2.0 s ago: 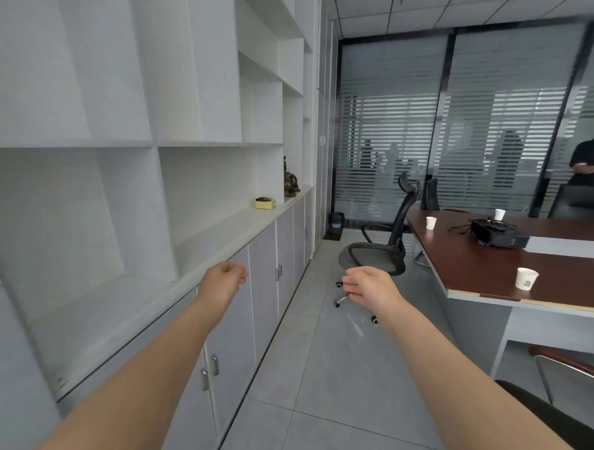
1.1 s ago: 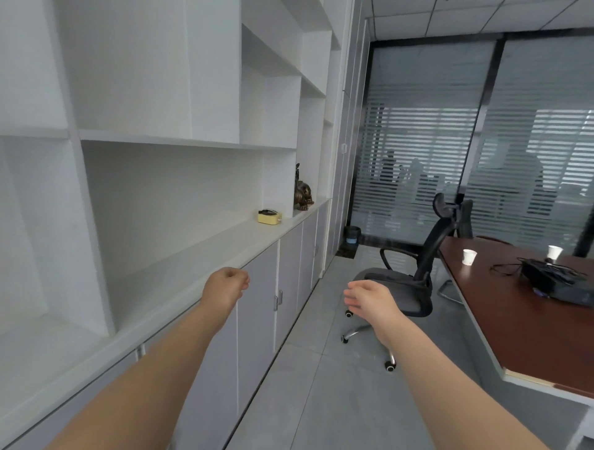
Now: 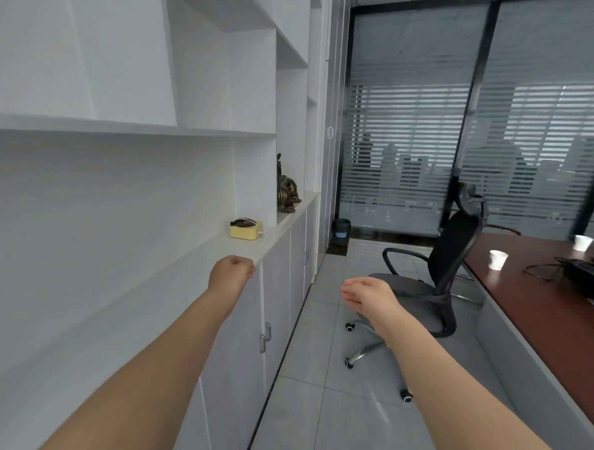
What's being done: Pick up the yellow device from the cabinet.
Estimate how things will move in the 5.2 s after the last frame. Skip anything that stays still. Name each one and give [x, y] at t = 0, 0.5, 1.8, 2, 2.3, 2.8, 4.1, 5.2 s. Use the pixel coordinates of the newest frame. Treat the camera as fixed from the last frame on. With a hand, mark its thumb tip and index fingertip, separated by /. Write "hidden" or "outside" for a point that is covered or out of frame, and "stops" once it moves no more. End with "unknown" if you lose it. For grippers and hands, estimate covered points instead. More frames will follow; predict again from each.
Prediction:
left hand: [247, 265]/[253, 267] [261, 233]/[266, 236] [242, 212]/[246, 211] [243, 214]/[247, 211] [237, 216]/[239, 216] [235, 224]/[232, 223] [248, 222]/[239, 226] [248, 219]/[240, 226]
right hand: [345, 289]/[343, 286] [338, 250]/[334, 247] [282, 210]/[280, 208] [277, 210]/[275, 207] [268, 213]/[266, 210] [253, 214]/[250, 215] [249, 220]/[249, 232] [248, 218]/[251, 226]

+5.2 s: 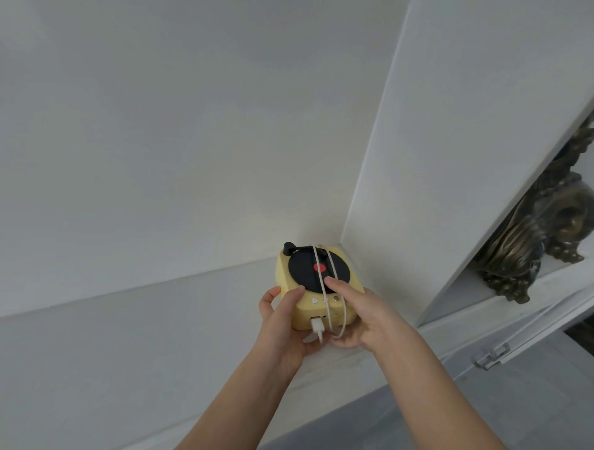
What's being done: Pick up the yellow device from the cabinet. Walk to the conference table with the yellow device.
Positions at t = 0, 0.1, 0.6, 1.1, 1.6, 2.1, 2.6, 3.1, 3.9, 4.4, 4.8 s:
yellow record-player-style device with white cable: [318, 284] [318, 283] [313, 283] [329, 285] [409, 353] outside outside outside outside outside outside
left hand: [308, 288]/[292, 285] [308, 291]/[291, 284] [306, 298]/[307, 287] [319, 271]/[327, 278] [403, 347]/[404, 345] outside outside outside outside outside outside
right hand: [317, 281]/[333, 291] [318, 281]/[331, 288] [320, 285]/[325, 284] [336, 292]/[345, 287] [427, 365]/[416, 355] outside outside outside outside outside outside

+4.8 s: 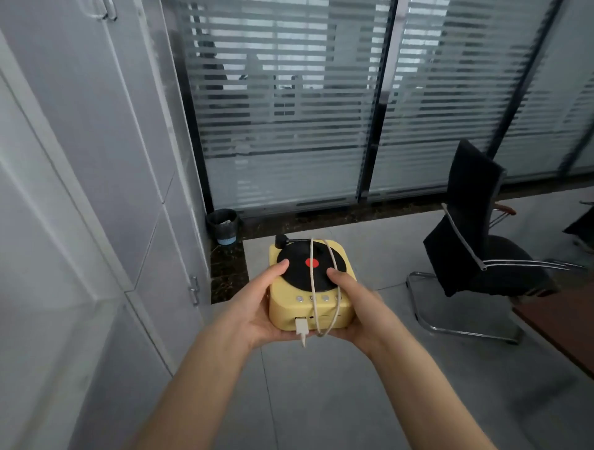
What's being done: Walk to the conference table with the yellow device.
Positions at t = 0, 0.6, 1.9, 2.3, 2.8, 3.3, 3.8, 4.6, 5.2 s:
yellow record-player-style device with white cable: [312, 283] [313, 214] [331, 148] [351, 145] [372, 134] [389, 126] [419, 121] [456, 119] [475, 119]
left hand: [299, 266]/[307, 279] [302, 199]/[310, 212] [327, 139]/[332, 149] [347, 137]/[351, 146] [369, 128]/[372, 137] [387, 119]/[389, 127] [417, 115]/[419, 123] [455, 113]/[457, 119] [475, 113]/[476, 119]
right hand: [320, 275]/[323, 285] [319, 203]/[320, 219] [335, 143]/[337, 151] [354, 139]/[357, 150] [376, 129]/[376, 137] [392, 121]/[392, 130] [421, 117]/[422, 125] [458, 117]/[458, 123] [477, 116]/[476, 124]

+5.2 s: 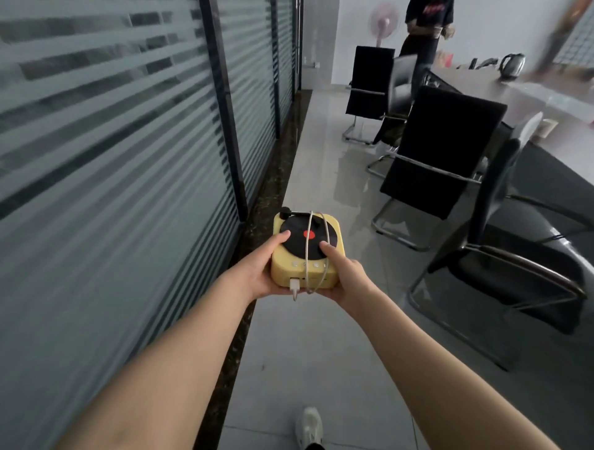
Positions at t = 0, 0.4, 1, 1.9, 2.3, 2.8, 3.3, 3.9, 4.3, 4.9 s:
yellow record-player-style device with white cable: [307, 251] [324, 185] [317, 141] [320, 102] [320, 91] [316, 78] [320, 70] [321, 64] [320, 57] [324, 53]
left hand: [294, 233]/[304, 244] [314, 173]/[322, 183] [309, 131]/[316, 142] [315, 94]/[320, 102] [315, 84]/[319, 91] [312, 70]/[315, 78] [316, 63]/[319, 70] [318, 58]/[321, 64] [317, 52]/[319, 56] [322, 48]/[324, 53]
right hand: [315, 245]/[316, 258] [331, 180]/[330, 192] [322, 135]/[323, 147] [324, 98]/[324, 107] [323, 86]/[324, 96] [319, 73]/[319, 83] [322, 65]/[323, 75] [323, 60]/[325, 68] [322, 54]/[323, 61] [326, 50]/[327, 56]

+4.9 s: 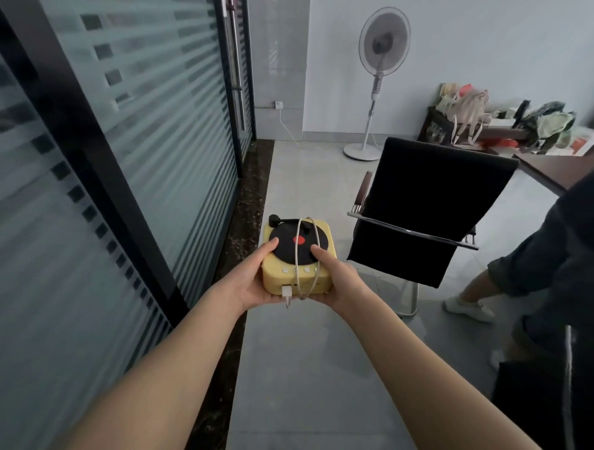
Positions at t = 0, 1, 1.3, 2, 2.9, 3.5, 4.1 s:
yellow record-player-style device with white cable: [298, 256] [281, 151] [282, 141] [305, 111] [333, 92] [366, 84] [397, 80]
left hand: [283, 241]/[295, 252] [273, 138]/[281, 150] [273, 129]/[282, 139] [299, 101]/[305, 111] [330, 84]/[334, 89] [364, 77]/[367, 83] [395, 73]/[398, 81]
right hand: [307, 250]/[311, 261] [286, 145]/[289, 159] [284, 133]/[290, 149] [307, 105]/[309, 116] [335, 88]/[336, 98] [368, 81]/[368, 90] [399, 76]/[400, 87]

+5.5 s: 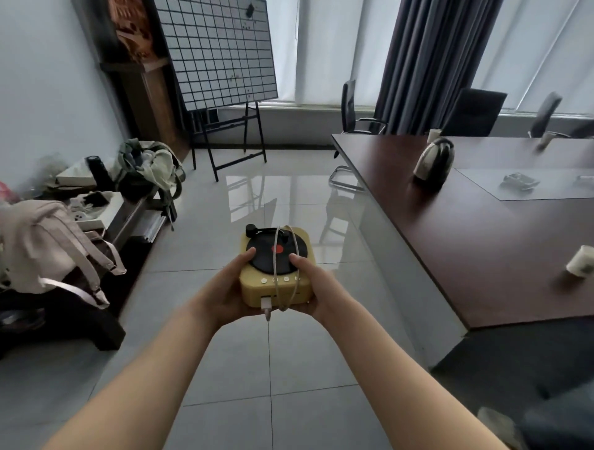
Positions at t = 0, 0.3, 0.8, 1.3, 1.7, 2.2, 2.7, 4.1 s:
yellow record-player-style device with white cable: [277, 266] [267, 214] [274, 170] [303, 138] [317, 128] [339, 120] [375, 118] [449, 135]
left hand: [259, 251]/[278, 262] [252, 198]/[270, 212] [264, 157]/[277, 170] [295, 125]/[305, 138] [313, 119]/[319, 130] [337, 112]/[342, 123] [374, 110]/[378, 121] [452, 128]/[450, 139]
right hand: [284, 259]/[287, 269] [271, 206]/[278, 222] [277, 163]/[283, 177] [306, 132]/[311, 145] [320, 123]/[321, 134] [341, 116]/[342, 123] [378, 114]/[376, 119] [450, 131]/[450, 138]

